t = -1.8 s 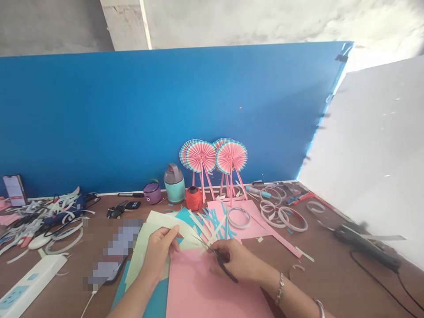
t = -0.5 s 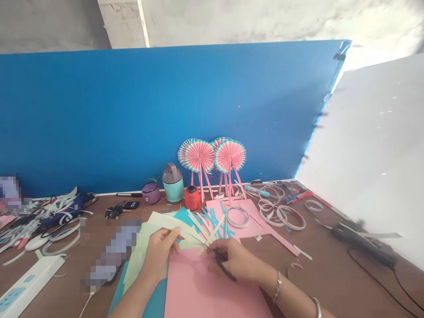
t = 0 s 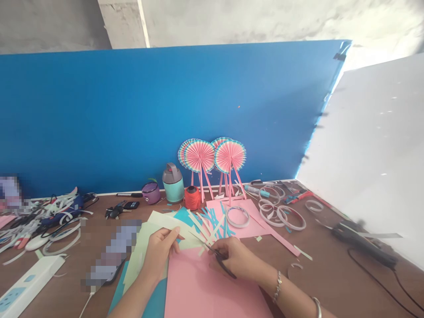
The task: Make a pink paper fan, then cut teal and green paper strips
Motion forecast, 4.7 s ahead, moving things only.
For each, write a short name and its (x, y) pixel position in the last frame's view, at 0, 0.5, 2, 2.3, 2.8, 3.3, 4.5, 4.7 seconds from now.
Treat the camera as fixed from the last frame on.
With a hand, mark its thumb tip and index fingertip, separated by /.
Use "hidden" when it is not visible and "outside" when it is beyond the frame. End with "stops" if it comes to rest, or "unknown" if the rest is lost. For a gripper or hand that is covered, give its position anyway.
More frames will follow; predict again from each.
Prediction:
pale green paper piece: (183, 230) (182, 228) (186, 234) (186, 234) (188, 237) (191, 239) stops
left hand: (180, 227)/(181, 241) (180, 227)/(181, 241) (187, 232)/(187, 246) (187, 232)/(187, 246) (190, 234)/(186, 248) (194, 238)/(190, 253) (192, 236)/(190, 249) (186, 231)/(186, 244)
right hand: (216, 267)/(209, 262) (220, 263)/(214, 266) (224, 264)/(218, 268) (224, 265)/(219, 267) (220, 262)/(216, 268) (213, 260)/(212, 265) (209, 254)/(220, 268) (209, 255)/(218, 268)

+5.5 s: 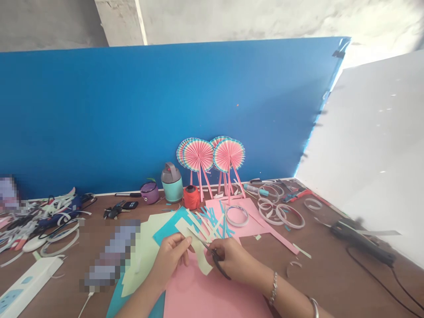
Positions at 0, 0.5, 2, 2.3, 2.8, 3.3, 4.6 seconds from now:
black-handled scissors: (210, 250) (210, 250) (210, 250) (209, 250) (218, 240) (219, 239) (215, 251)
pale green paper piece: (196, 245) (196, 245) (198, 255) (198, 255) (195, 244) (193, 239) (181, 231)
left hand: (193, 236)/(192, 251) (192, 236)/(193, 252) (193, 237)/(190, 251) (194, 237)/(193, 251) (187, 231)/(187, 247) (181, 227)/(182, 241) (177, 224)/(179, 236)
right hand: (213, 262)/(209, 265) (212, 263)/(209, 264) (215, 264)/(211, 265) (215, 264)/(210, 264) (212, 252)/(210, 245) (213, 254)/(210, 242) (211, 271)/(205, 257)

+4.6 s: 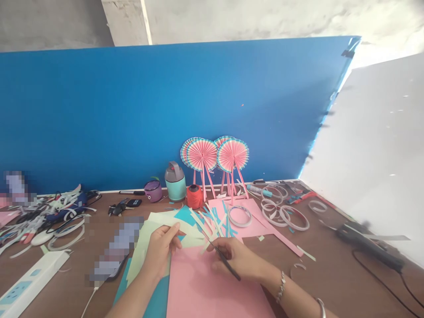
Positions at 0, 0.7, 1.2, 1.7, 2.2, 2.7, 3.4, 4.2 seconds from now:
left hand: (181, 222)/(182, 235) (182, 224)/(183, 237) (182, 224)/(183, 237) (182, 224)/(184, 237) (182, 224)/(183, 237) (182, 224)/(183, 238) (183, 225)/(184, 238) (188, 228)/(189, 241)
right hand: (214, 270)/(208, 256) (213, 272)/(209, 262) (214, 271)/(211, 265) (215, 270)/(212, 268) (219, 269)/(212, 269) (223, 267)/(214, 270) (224, 268)/(217, 271) (221, 270)/(215, 271)

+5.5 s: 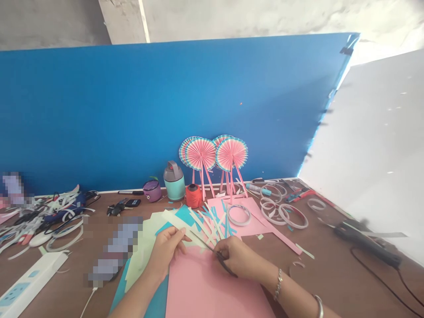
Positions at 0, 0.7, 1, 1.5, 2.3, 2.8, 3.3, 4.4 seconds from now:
pale green paper piece: (187, 231) (189, 233) (190, 233) (193, 236) (195, 238) (197, 240) stops
left hand: (186, 228)/(187, 242) (190, 230)/(191, 244) (190, 230)/(191, 244) (194, 233)/(194, 248) (198, 237)/(198, 252) (200, 239)/(199, 254) (200, 239)/(199, 255) (192, 232)/(191, 243)
right hand: (227, 266)/(218, 270) (227, 266)/(225, 268) (224, 265)/(222, 269) (225, 266)/(220, 269) (220, 266)/(216, 268) (217, 266)/(214, 265) (218, 265)/(214, 266) (214, 263)/(215, 268)

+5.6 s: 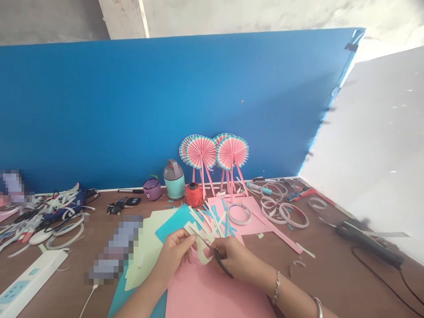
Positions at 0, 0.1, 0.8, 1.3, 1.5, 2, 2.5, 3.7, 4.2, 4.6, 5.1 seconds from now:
black-handled scissors: (212, 249) (212, 249) (211, 249) (211, 249) (211, 249) (215, 245) (227, 231) (224, 235) (221, 235) (221, 235) (216, 243)
pale green paper piece: (199, 245) (199, 245) (203, 252) (203, 252) (203, 252) (201, 245) (188, 233) (191, 234) (203, 237) (198, 236) (190, 232)
left hand: (198, 235)/(195, 246) (198, 236)/(195, 247) (203, 240)/(200, 251) (204, 241)/(202, 251) (203, 240)/(202, 252) (198, 236)/(196, 249) (181, 224)/(178, 235) (182, 224)/(178, 234) (196, 233)/(197, 234) (199, 234)/(194, 248) (187, 225)/(184, 237)
right hand: (217, 264)/(210, 262) (217, 264)/(213, 264) (218, 264)/(212, 264) (220, 265)/(212, 264) (220, 265)/(212, 265) (220, 259)/(214, 254) (223, 239)/(230, 232) (218, 244)/(216, 227) (216, 249)/(215, 235) (213, 251)/(214, 236) (212, 265)/(209, 254)

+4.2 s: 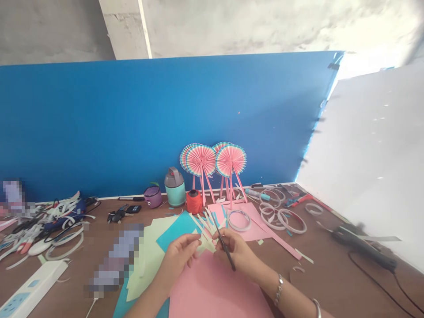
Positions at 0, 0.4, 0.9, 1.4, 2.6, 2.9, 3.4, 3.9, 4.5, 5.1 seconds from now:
black-handled scissors: (221, 241) (221, 241) (217, 250) (214, 264) stops
pale green paper piece: (204, 244) (199, 243) (192, 239) (186, 238) (185, 235) (185, 236) (185, 236) (184, 235) (187, 236) (187, 237)
left hand: (198, 239)/(198, 241) (200, 241)/(196, 255) (189, 232)/(186, 244) (183, 229)/(180, 238) (185, 230)/(182, 241) (185, 230)/(182, 240) (185, 229)/(182, 240) (185, 230)/(181, 240) (185, 229)/(183, 239) (186, 230)/(186, 242)
right hand: (217, 255)/(216, 241) (215, 257)/(215, 243) (213, 271)/(211, 260) (213, 287)/(214, 283) (209, 288)/(211, 284) (209, 283)/(213, 282) (213, 283)/(215, 282) (216, 281)/(219, 281) (215, 282)/(215, 280) (216, 282)/(213, 280)

